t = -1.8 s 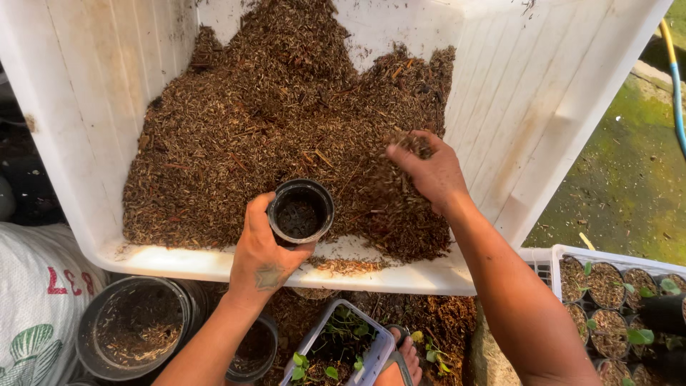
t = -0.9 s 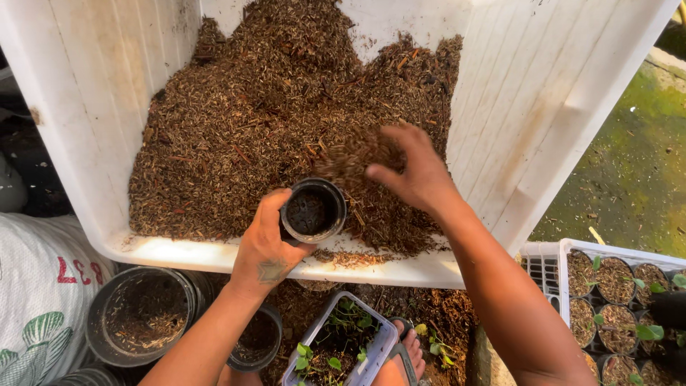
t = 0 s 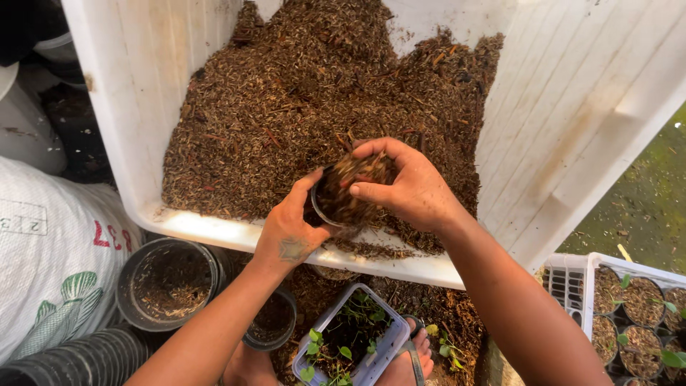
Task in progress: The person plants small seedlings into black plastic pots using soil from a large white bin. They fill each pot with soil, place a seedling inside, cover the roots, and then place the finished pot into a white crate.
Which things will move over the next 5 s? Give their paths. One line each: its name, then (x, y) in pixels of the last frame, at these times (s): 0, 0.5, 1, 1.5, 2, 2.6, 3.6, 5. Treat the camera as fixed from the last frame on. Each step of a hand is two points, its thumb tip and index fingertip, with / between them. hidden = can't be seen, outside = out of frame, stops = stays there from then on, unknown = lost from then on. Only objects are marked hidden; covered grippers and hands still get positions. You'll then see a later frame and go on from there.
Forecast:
small green seedling: hidden hidden hidden hidden hidden hidden (349, 233) (384, 292)
left hand: (343, 225)/(317, 171) (350, 228)/(314, 172) (349, 233)/(333, 199) (363, 232)/(328, 177) (358, 229)/(326, 179) (354, 228)/(323, 180) (336, 223)/(339, 208) (368, 299)/(372, 279)
right hand: (353, 189)/(355, 157) (392, 160)/(411, 134) (397, 242)/(386, 222) (347, 354)/(335, 342) (359, 363)/(350, 364) (358, 381)/(359, 368) (368, 239)/(363, 236) (387, 309)/(381, 297)

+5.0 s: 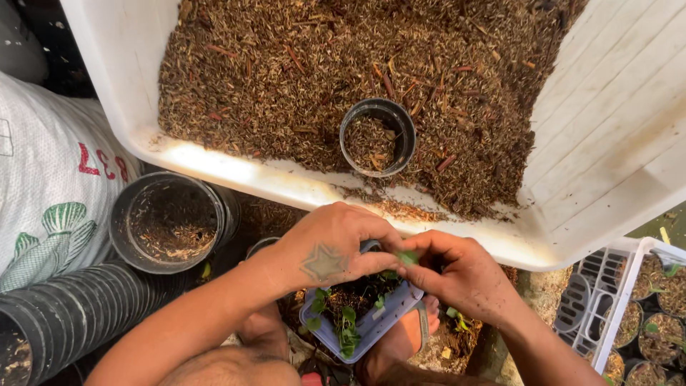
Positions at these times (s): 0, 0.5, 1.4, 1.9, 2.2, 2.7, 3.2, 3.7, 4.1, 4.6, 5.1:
three-leaf green seedling: hidden hidden (366, 286) (385, 285) (399, 272) (382, 203) (371, 138) (370, 124) (389, 138) (386, 128) (391, 116)
left hand: (389, 266)/(396, 244) (343, 164)/(336, 141) (342, 169)/(335, 143) (336, 169)/(332, 143) (351, 203)/(357, 192) (373, 223)/(376, 211) (372, 166)/(364, 168) (363, 150)/(355, 144) (359, 149)/(363, 139) (360, 148)/(358, 140) (363, 141)/(362, 132)
right hand: (405, 275)/(400, 262) (387, 287)/(386, 282) (376, 291)/(381, 288) (391, 294)/(391, 302) (408, 287)/(405, 288) (396, 213)/(386, 208) (401, 161)/(394, 150) (417, 166)/(419, 123) (391, 154)/(378, 81) (413, 121)/(417, 84) (412, 180)/(420, 145)

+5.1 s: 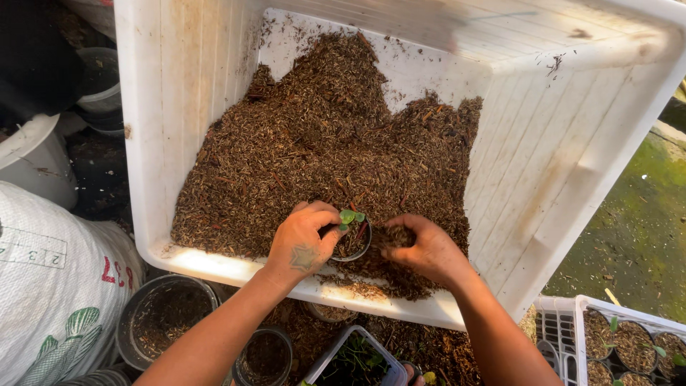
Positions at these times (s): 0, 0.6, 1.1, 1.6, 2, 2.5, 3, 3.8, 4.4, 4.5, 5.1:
three-leaf green seedling: (349, 219) (346, 213) (353, 227) (357, 236) (354, 233) (361, 232) (361, 232) (361, 232) (361, 232) (361, 232) (356, 221)
left hand: (340, 231)/(338, 224) (341, 229)/(339, 223) (343, 238)/(344, 229) (347, 247)/(349, 234) (342, 244)/(343, 232) (346, 247)/(349, 234) (339, 240)/(340, 227) (338, 240)/(341, 225) (341, 242)/(342, 225) (338, 243)/(339, 216) (328, 236)/(321, 214)
right hand: (382, 257)/(385, 229) (367, 259)/(356, 245) (377, 276)/(397, 217) (376, 220)/(371, 197) (347, 227)/(338, 210) (387, 203)/(384, 177) (390, 251)/(382, 223) (383, 257)/(363, 235) (396, 241)/(378, 227) (410, 231)/(420, 205) (394, 243)/(394, 219)

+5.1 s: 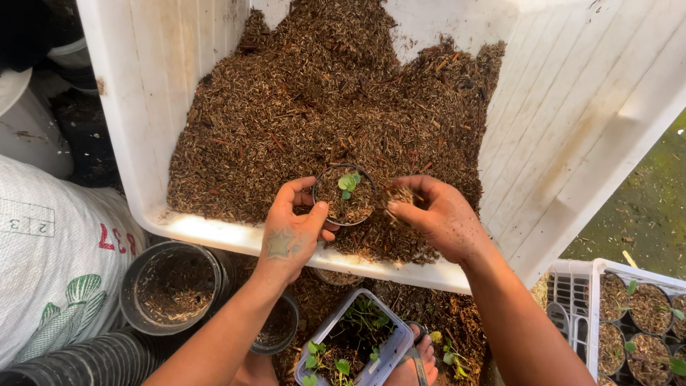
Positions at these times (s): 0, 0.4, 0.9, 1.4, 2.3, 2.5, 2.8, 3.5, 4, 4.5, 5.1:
left hand: (323, 203)/(316, 181) (338, 212)/(335, 195) (341, 220)/(338, 202) (330, 219)/(315, 196) (347, 234)/(340, 212) (346, 228)/(340, 209) (335, 221)/(317, 192) (319, 205)/(318, 187) (318, 220)/(310, 175) (328, 200)/(317, 186) (336, 209)/(331, 198)
right hand: (394, 211)/(395, 186) (388, 214)/(361, 184) (381, 227)/(356, 204) (385, 230)/(389, 190) (366, 235)/(348, 213) (378, 225)/(362, 204) (384, 236)/(355, 215) (392, 210)/(387, 194) (373, 187)/(367, 162) (353, 192)/(351, 175) (364, 196)/(360, 177)

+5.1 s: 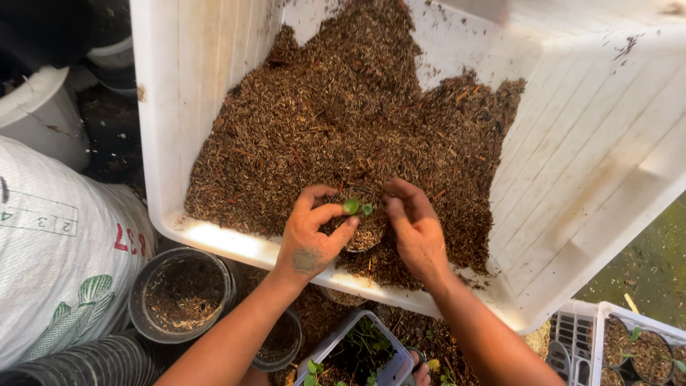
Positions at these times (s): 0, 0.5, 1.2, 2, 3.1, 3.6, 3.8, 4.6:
small black plastic pot: (358, 223) (358, 223) (350, 236) (400, 229) (445, 273) (437, 240) (439, 235) (427, 241)
three-leaf green seedling: (356, 208) (356, 208) (360, 229) (401, 181) (434, 214) (430, 189) (433, 186) (420, 198)
left hand: (358, 224)/(353, 213) (330, 212)/(326, 191) (352, 223)/(327, 207) (401, 164)/(383, 181) (436, 183)/(415, 201) (418, 188)/(408, 187) (422, 189)/(409, 185) (414, 186)/(404, 187)
right hand: (383, 213)/(380, 192) (370, 214)/(358, 195) (370, 215)/(371, 205) (420, 165)/(409, 165) (471, 186)/(460, 202) (462, 197)/(451, 175) (460, 190)/(452, 175) (439, 216)/(436, 173)

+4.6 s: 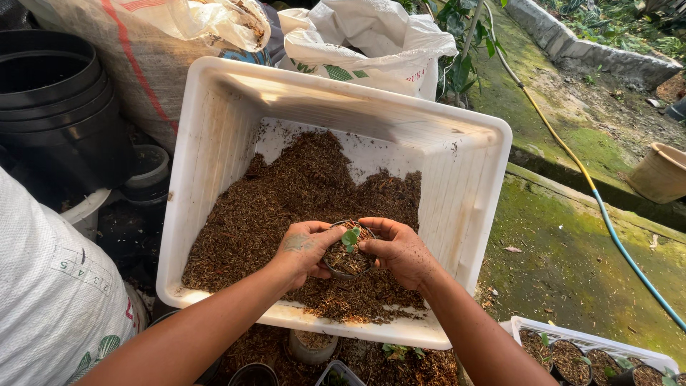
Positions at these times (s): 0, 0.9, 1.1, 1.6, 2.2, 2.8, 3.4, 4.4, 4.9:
small black plastic pot: (349, 251) (353, 256) (350, 254) (352, 220) (345, 215) (350, 212) (352, 209) (348, 226) (343, 226)
three-leaf green seedling: (350, 238) (357, 243) (352, 238) (361, 196) (356, 198) (359, 194) (359, 191) (353, 211) (342, 210)
left hand: (343, 229)/(341, 234) (340, 221)/(338, 241) (337, 224)/(334, 239) (361, 253)/(332, 194) (362, 246)/(344, 210) (362, 246)/(347, 212) (361, 248)/(346, 215) (357, 264)/(342, 216) (350, 260)/(338, 205)
right hand: (360, 244)/(358, 223) (363, 226)/(363, 232) (364, 229)/(360, 224) (400, 201)/(382, 198) (364, 238)/(361, 214) (364, 235)/(361, 218) (371, 234)/(372, 219) (356, 260)/(366, 220) (374, 232)/(376, 200)

